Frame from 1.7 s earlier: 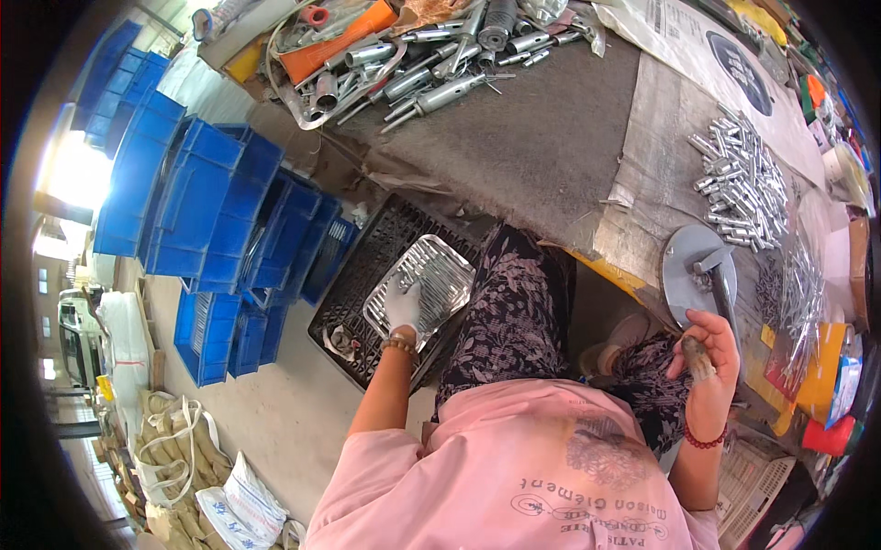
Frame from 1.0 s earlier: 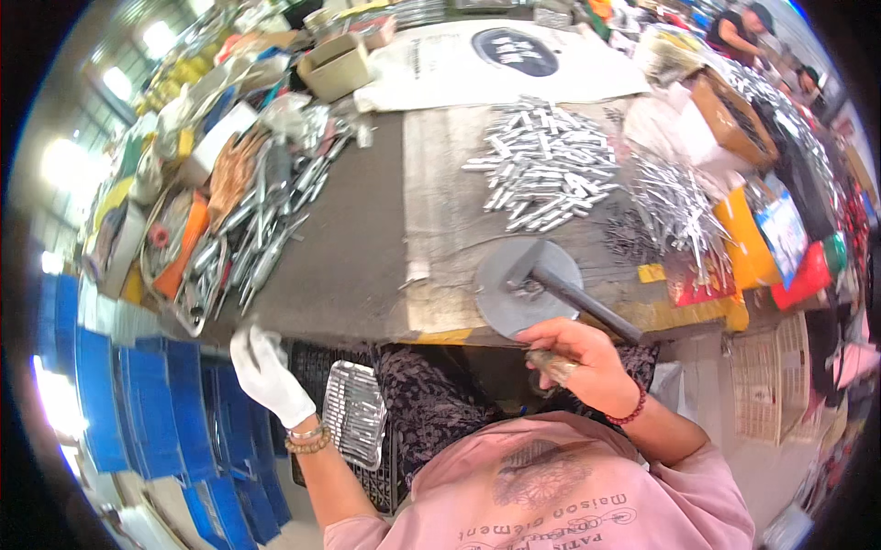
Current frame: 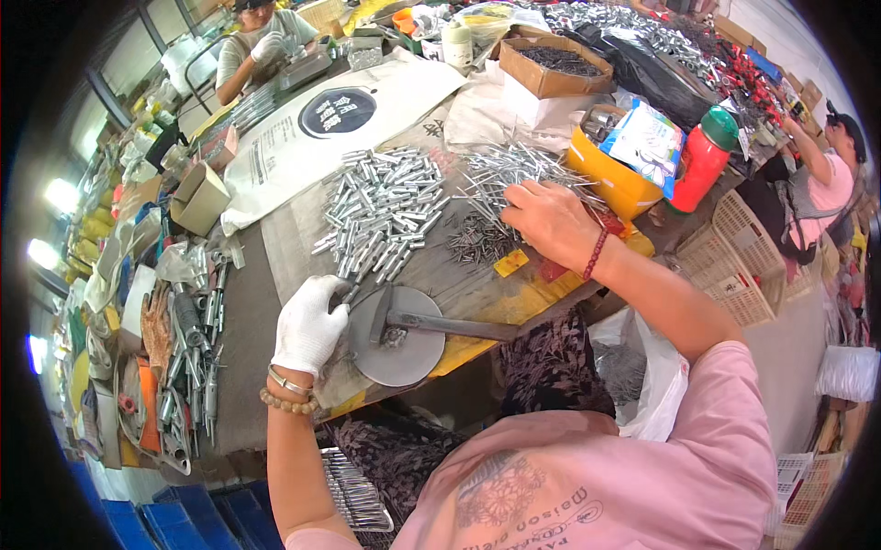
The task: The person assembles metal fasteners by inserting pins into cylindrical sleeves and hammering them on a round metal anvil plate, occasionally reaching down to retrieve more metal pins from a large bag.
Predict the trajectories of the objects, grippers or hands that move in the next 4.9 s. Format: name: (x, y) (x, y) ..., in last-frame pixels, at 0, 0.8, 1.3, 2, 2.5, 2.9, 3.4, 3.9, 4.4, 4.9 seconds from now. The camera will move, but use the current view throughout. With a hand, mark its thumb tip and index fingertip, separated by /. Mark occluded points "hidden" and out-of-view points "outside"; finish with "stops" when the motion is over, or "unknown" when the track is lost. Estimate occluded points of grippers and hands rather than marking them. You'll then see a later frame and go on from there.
dark steel hammer: (429, 323) (429, 323) (429, 323) (429, 323) (429, 323) (429, 323) (429, 323) (429, 323) (424, 318) (427, 346)
silver cylindrical sleeve: (348, 294) (385, 361) (386, 370) stops
thin metal rod: hidden (408, 351) (404, 362) (421, 352) (408, 360) (398, 367) (405, 362) (412, 358) (419, 355) (410, 357)
left hand: (341, 304)/(342, 287) (382, 374)/(377, 363) (382, 381)/(379, 369) (384, 382)/(380, 370) (387, 379)/(381, 368) (387, 380)/(382, 368) (383, 379)/(374, 362) (386, 378)/(383, 366) stops
right hand: (522, 222)/(518, 222) (444, 357)/(426, 347) (443, 366)/(426, 357) (457, 282)/(437, 280) (405, 360)/(371, 355) (412, 356)/(358, 340) (393, 371)/(338, 363) (396, 374)/(354, 357) (451, 330)/(422, 304) (473, 354)/(408, 350)

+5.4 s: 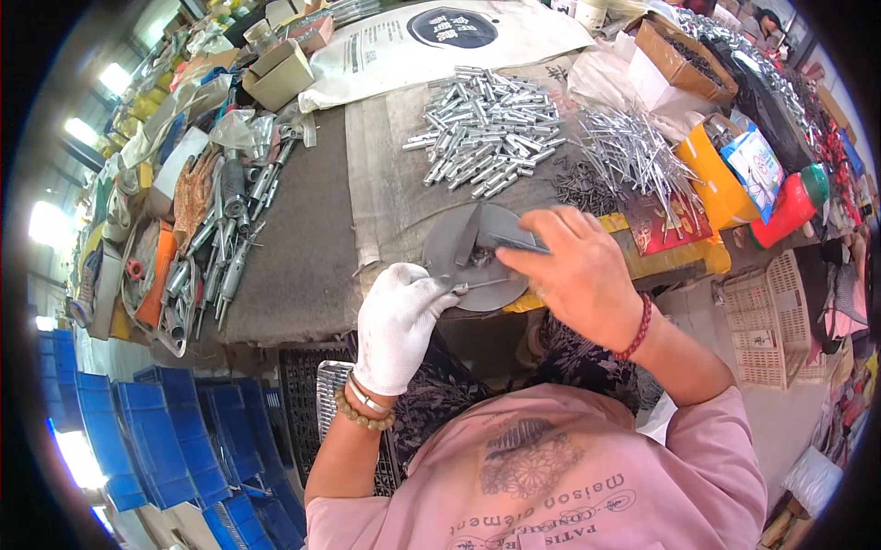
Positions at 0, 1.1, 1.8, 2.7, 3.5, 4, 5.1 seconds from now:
silver cylindrical sleeve: (453, 289) (399, 320) hidden hidden hidden hidden hidden
thin metal rod: (489, 282) (439, 366) hidden hidden hidden hidden hidden
silver cylindrical sleeve: hidden hidden hidden hidden (343, 201) (451, 285) (458, 290)
thin metal rod: hidden hidden hidden hidden hidden (638, 229) (481, 285)
left hand: (448, 303)/(446, 288) (412, 341)/(375, 309) (347, 389)/(332, 392) (404, 192)/(399, 171) (338, 226)/(352, 176) (451, 296)/(447, 282) (445, 301)/(445, 286)
right hand: (536, 275)/(507, 253) (508, 355)/(489, 324) (526, 307)/(507, 284) (510, 351)/(486, 329) (663, 194)/(660, 177) (649, 246)/(647, 227) (514, 296)/(507, 287)

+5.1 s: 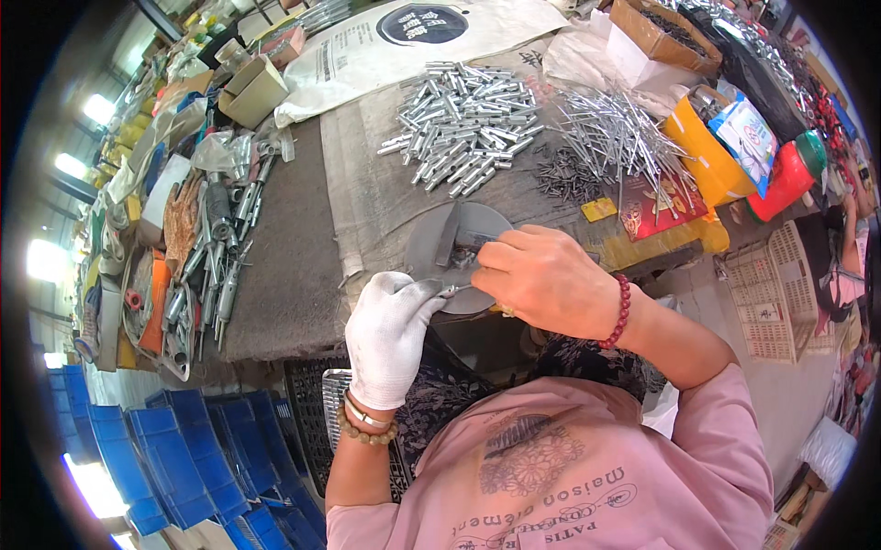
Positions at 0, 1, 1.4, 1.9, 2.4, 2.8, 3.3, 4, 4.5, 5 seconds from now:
dark steel hammer: (479, 241) (479, 241) (479, 241) (479, 241) (479, 241) (501, 242) (581, 366) (533, 310) (502, 276) (508, 229)
thin metal rod: (465, 286) (485, 280) (473, 285) (457, 293) (474, 284) (488, 277) (490, 286) (491, 286) (485, 271) (482, 301)
right hand: (500, 294)/(492, 286) (557, 211)/(549, 202) (455, 289)/(415, 271) (472, 285)/(423, 255) (459, 304)/(417, 278) (531, 263)/(500, 220) (553, 305)/(540, 286) (560, 332)/(520, 296) (541, 299)/(487, 271) (522, 315)/(515, 300)

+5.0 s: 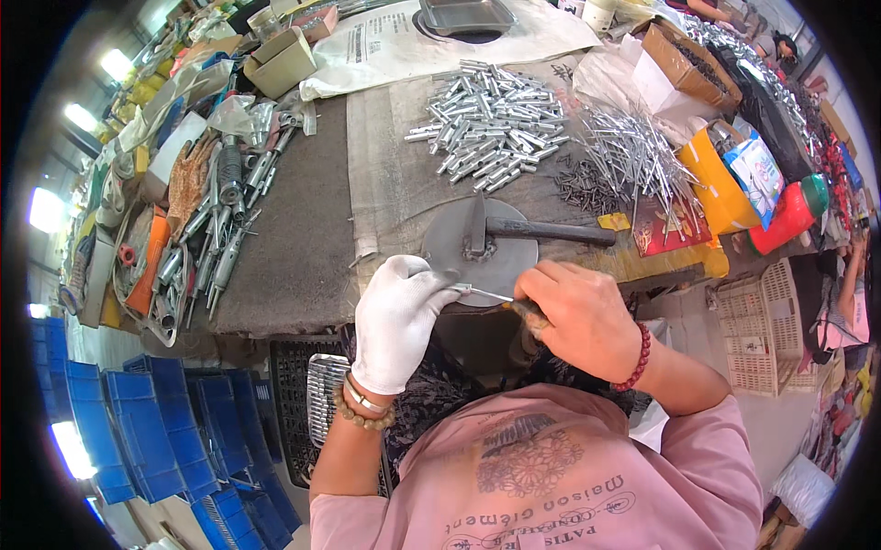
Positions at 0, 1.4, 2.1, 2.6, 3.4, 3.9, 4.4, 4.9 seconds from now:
silver cylindrical sleeve: hidden hidden hidden hidden (443, 273) (456, 279) stops
thin metal rod: hidden hidden hidden hidden (638, 208) (631, 207) (489, 278) (487, 280)
left hand: (446, 295)/(450, 271) (334, 394)/(322, 394) (242, 324)/(242, 315) (444, 180)/(446, 153) (430, 290)/(436, 269) (455, 289)/(459, 274) (452, 292)/(452, 280) (446, 294)/(450, 280)
right hand: (533, 314)/(529, 298) (542, 292)/(525, 273) (512, 323)/(492, 302) (551, 330)/(536, 303) (651, 232)/(650, 203) (639, 241)/(640, 224) (526, 294)/(514, 278) (525, 294)/(511, 279)

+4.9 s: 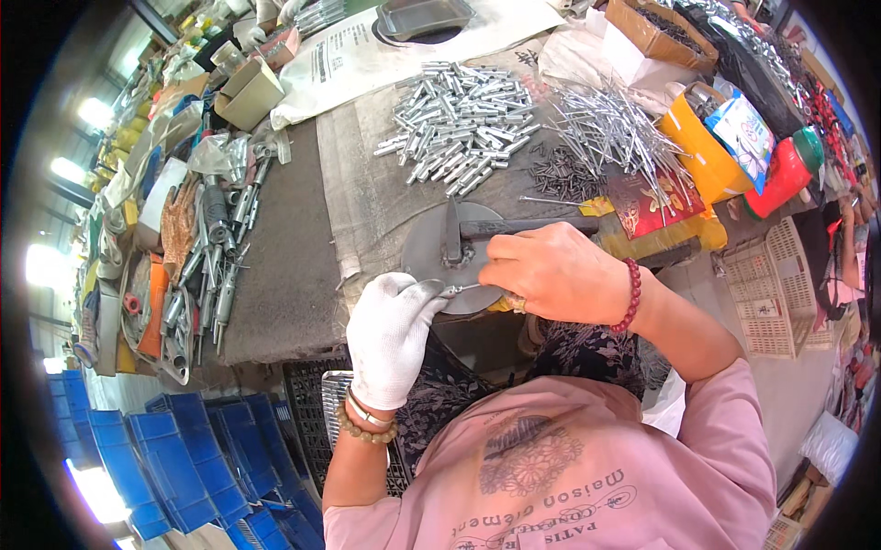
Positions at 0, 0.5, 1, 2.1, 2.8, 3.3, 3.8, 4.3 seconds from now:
dark steel hammer: (509, 227) (509, 227) (509, 227) (509, 227) (509, 227) (509, 227) (490, 225) (505, 261)
thin metal rod: (471, 286) (454, 290) (482, 279) (463, 291) hidden hidden (490, 282) (489, 281)
small dark pin: hidden hidden hidden (450, 287) (426, 279) (429, 279) (432, 276) hidden
right hand: (512, 294)/(494, 282) (493, 299)/(479, 287) (618, 204)/(612, 189) (481, 283)/(462, 279) (460, 300)/(461, 294) (462, 294)/(462, 291) (525, 252)/(494, 222) (545, 282)/(498, 251)

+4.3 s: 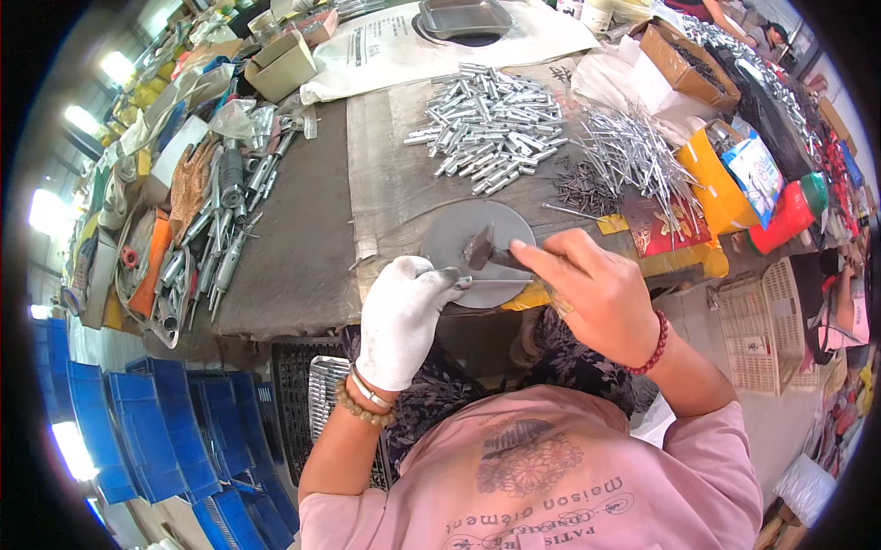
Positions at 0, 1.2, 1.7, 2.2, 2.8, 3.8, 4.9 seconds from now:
dark steel hammer: (523, 261) (525, 232) stops
silver cylindrical sleeve: (457, 282) (465, 289) (384, 322) hidden hidden hidden hidden
thin metal rod: (502, 280) (487, 327) (422, 366) hidden hidden hidden hidden
thin metal rod: (570, 212) (570, 212) (570, 212) (570, 212) (570, 212) (553, 208) (486, 280)
silver cylindrical sleeve: hidden hidden hidden hidden hidden (422, 184) (458, 284)
left hand: (449, 296)/(453, 278) (446, 318)/(419, 276) (392, 344)/(354, 313) (332, 408)/(316, 409) (235, 379)/(231, 376) (405, 199)/(399, 178) (452, 299)/(450, 279)
right hand: (559, 286)/(521, 249) (511, 363)/(494, 342) (519, 327)/(500, 288) (555, 274)/(536, 243) (515, 308)/(497, 283) (565, 232)/(565, 221) (510, 295)/(512, 282)

